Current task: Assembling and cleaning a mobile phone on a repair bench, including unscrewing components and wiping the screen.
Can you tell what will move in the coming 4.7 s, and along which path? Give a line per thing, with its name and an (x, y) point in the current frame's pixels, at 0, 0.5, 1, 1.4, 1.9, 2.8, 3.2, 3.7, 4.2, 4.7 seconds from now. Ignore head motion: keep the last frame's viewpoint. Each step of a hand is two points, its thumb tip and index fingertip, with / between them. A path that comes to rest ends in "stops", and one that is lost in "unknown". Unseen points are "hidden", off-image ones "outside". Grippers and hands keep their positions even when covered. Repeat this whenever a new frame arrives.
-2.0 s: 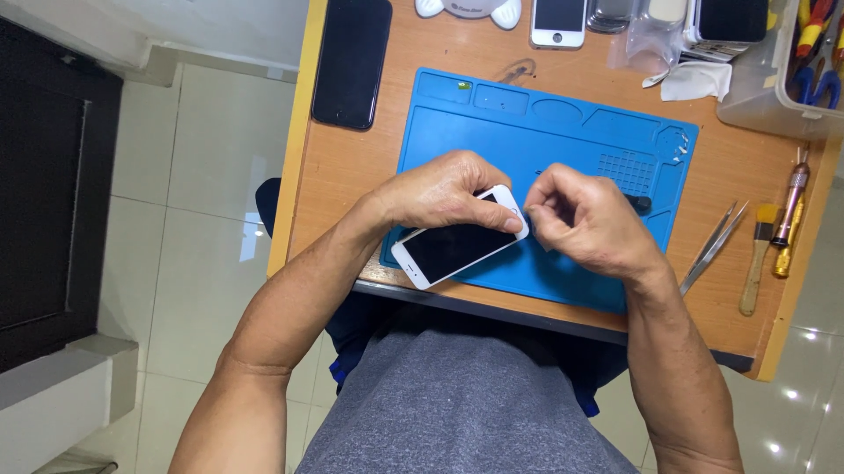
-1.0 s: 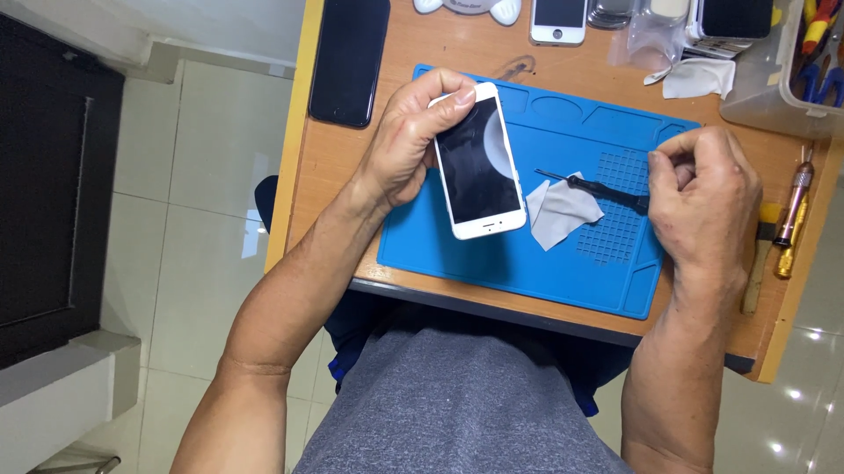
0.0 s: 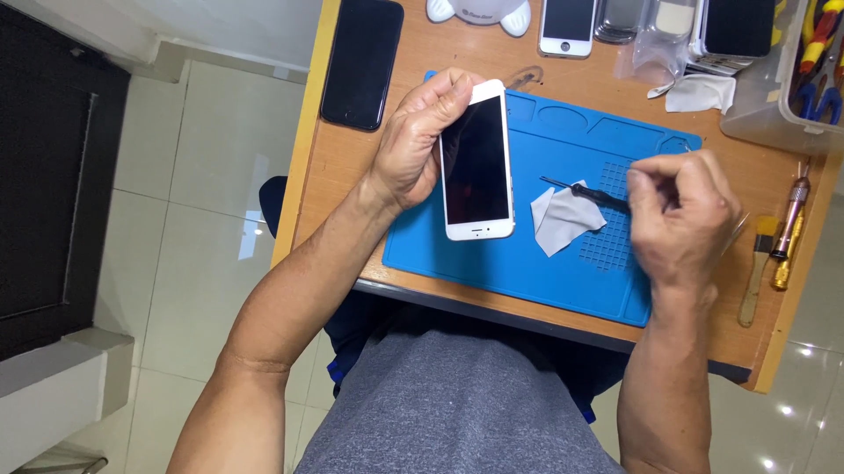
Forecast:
white smartphone: (476, 161) (483, 154) (507, 140) (530, 150) (519, 152) stops
left hand: (467, 82)/(485, 97) (463, 78)/(482, 88) (467, 84)/(480, 87) (496, 132)/(505, 123) (484, 149)/(490, 140) (487, 149)/(487, 148) (487, 149)/(489, 145) (487, 147)/(491, 143) (480, 151)/(479, 146) (474, 151)/(473, 147)
right hand: (641, 169)/(637, 174) (490, 237)/(507, 216) (551, 194)/(555, 183) (593, 166)/(592, 157) (582, 153)/(583, 146) (576, 160)/(575, 169) (594, 157)/(594, 151) (581, 160)/(575, 160) (581, 159)/(577, 160) (575, 164)/(574, 161)

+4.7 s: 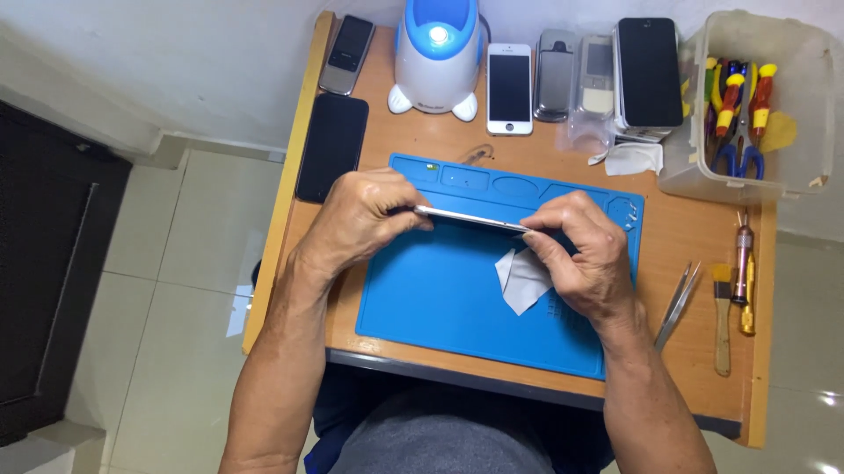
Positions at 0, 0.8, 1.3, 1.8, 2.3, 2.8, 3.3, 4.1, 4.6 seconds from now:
right hand: (525, 225)/(523, 222) (527, 221)/(529, 218) (529, 228)/(530, 225) (528, 237)/(525, 243) (535, 224)/(526, 227) (537, 218)/(519, 228) (537, 217)/(519, 221) (543, 217)/(511, 213) (538, 217)/(518, 219)

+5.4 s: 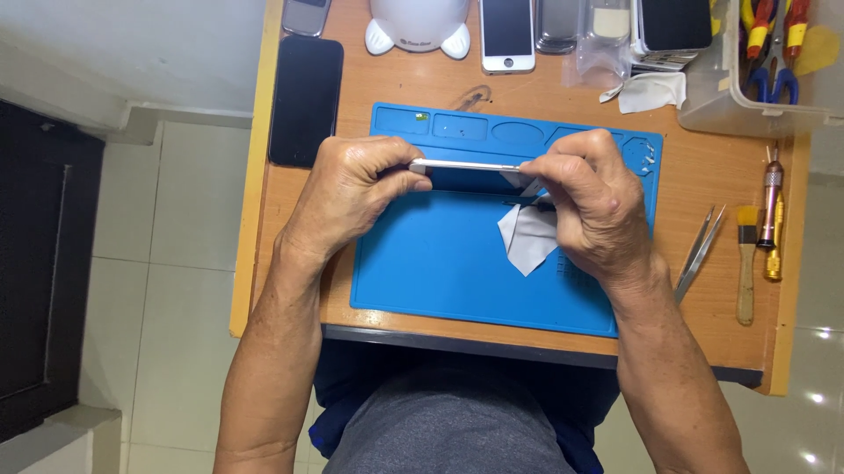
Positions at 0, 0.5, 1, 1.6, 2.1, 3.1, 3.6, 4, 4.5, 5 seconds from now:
white cleaning cloth: (527, 237) (527, 237) (527, 237) (527, 237) (527, 237) (527, 237) (541, 248) (671, 168) (702, 175) (702, 175)
black precision screwdriver: hidden hidden hidden hidden hidden (593, 231) (663, 247) stops
right hand: (547, 164)/(521, 166) (546, 166)/(520, 160) (540, 172)/(523, 172) (521, 177)/(507, 170) (557, 186)/(565, 181) (599, 208)/(604, 195) (539, 233)/(553, 227) (699, 160)/(710, 160) (552, 189)/(555, 165) (537, 159)/(523, 165)

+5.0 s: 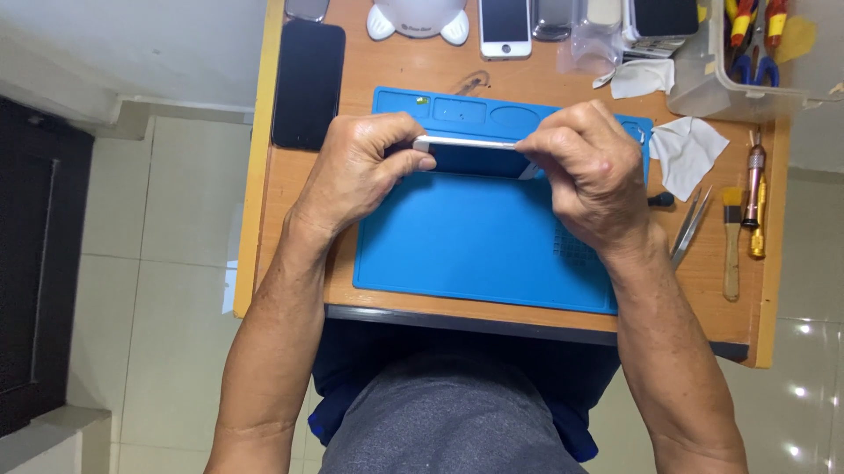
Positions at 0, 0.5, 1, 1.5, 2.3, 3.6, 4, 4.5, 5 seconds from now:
white smartphone: (479, 155) (477, 157) (477, 159) (478, 159) (509, 178) (505, 176) (497, 175) (496, 173) (511, 178)
left hand: (436, 159)/(424, 163) (433, 156)/(430, 154) (432, 159)/(431, 155) (433, 158)/(430, 156) (495, 188)/(500, 178) (459, 179)/(452, 174) (458, 179)/(450, 176) (456, 179)/(448, 177) (458, 184)/(442, 179)
right hand: (534, 141)/(521, 146) (529, 144)/(514, 149) (528, 153)/(520, 151) (530, 154)/(511, 150) (533, 166)/(545, 138) (513, 163)/(509, 159) (516, 165)/(489, 160) (520, 164)/(485, 162) (542, 185)/(555, 180)

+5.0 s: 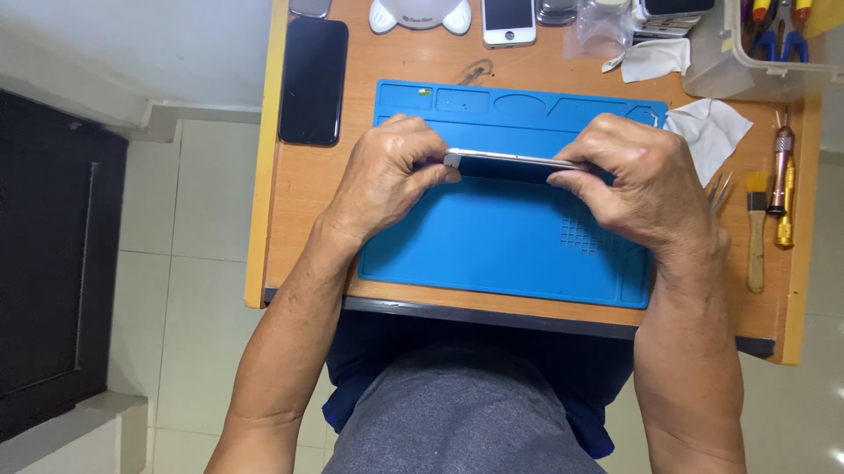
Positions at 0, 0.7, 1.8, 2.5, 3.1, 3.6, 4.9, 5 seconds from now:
white smartphone: (514, 166) (514, 172) (523, 182) (523, 171) (507, 169) (502, 178) (483, 179) (482, 178)
left hand: (461, 173)/(445, 168) (459, 174)/(442, 170) (513, 180)/(507, 171) (513, 164)/(510, 164) (486, 169)/(490, 161) (498, 178)/(501, 171) (435, 176)/(438, 169) (435, 173)/(438, 166)
right hand: (547, 172)/(561, 166) (561, 185)/(569, 186) (545, 183)/(543, 182) (542, 166)/(546, 175) (534, 164)/(535, 171) (521, 174)/(518, 174) (532, 181)/(539, 188) (532, 178)/(540, 186)

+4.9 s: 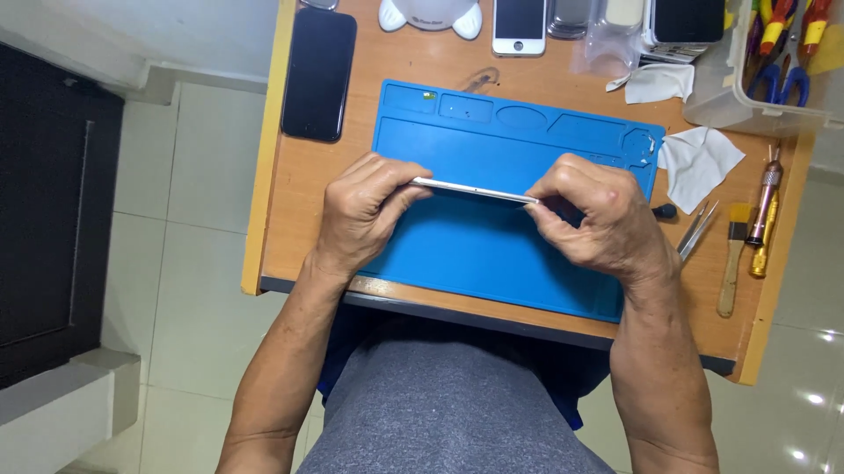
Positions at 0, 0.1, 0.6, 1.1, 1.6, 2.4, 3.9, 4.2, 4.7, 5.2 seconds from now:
white smartphone: (476, 192) (475, 191) (475, 194) (474, 209) (463, 216) (472, 211) (466, 207) (468, 210) (497, 195) (488, 193)
left hand: (430, 186)/(434, 180) (430, 183)/(434, 176) (430, 180)/(431, 175) (429, 179)/(432, 159) (423, 177)/(430, 160) (421, 175)/(430, 167) (458, 160)/(480, 139) (460, 161)/(482, 136) (433, 171)/(441, 150) (449, 222)/(438, 153)
right hand: (524, 197)/(529, 204) (524, 195)/(531, 203) (523, 199)/(532, 208) (512, 240)/(523, 244) (497, 257)/(499, 256) (525, 237)/(520, 237) (441, 268)/(474, 287) (444, 273)/(475, 292) (562, 198)/(557, 204) (543, 197)/(549, 168)

